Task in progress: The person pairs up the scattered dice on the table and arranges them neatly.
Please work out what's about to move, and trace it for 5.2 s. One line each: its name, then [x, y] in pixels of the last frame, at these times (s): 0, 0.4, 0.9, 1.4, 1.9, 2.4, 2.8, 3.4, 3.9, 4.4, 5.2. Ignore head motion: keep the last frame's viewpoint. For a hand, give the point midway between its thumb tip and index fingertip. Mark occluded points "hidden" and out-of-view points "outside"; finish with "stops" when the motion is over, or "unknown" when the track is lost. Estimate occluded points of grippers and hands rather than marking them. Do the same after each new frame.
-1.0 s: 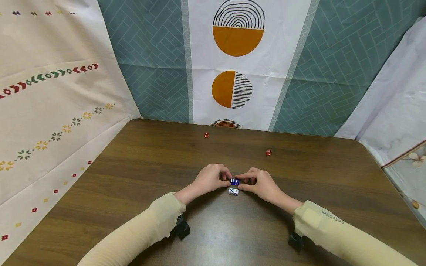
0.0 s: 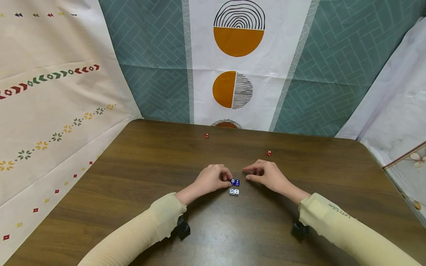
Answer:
red die: [269, 153] [269, 153] [269, 153] [269, 153] [267, 153] [254, 158] [245, 164] [240, 170] [238, 173] stops
right hand: [243, 174] [255, 158] [266, 151] [269, 151] [267, 153] [253, 159] [244, 166] [238, 171] [237, 173] stops

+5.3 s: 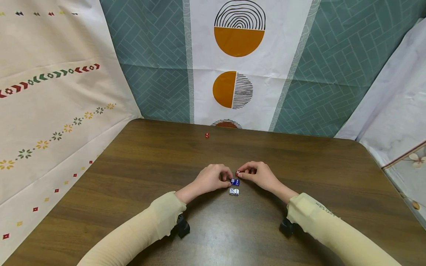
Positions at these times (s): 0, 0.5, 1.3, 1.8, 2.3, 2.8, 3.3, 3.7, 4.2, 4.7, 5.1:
red die: [207, 135] [207, 135] [207, 135] [207, 135] [207, 135] [207, 135] [208, 140] [211, 145] [215, 153] [219, 157] [224, 163]
left hand: [229, 182] [229, 182] [229, 182] [223, 179] [209, 148] [206, 136] [206, 141] [209, 146] [214, 154] [218, 159] [222, 165]

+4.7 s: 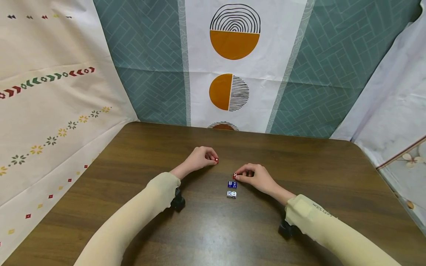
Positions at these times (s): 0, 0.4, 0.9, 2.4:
red die: [216, 160] [221, 165] [227, 172] [231, 175]
left hand: [215, 161] [220, 167] [226, 174] [229, 177]

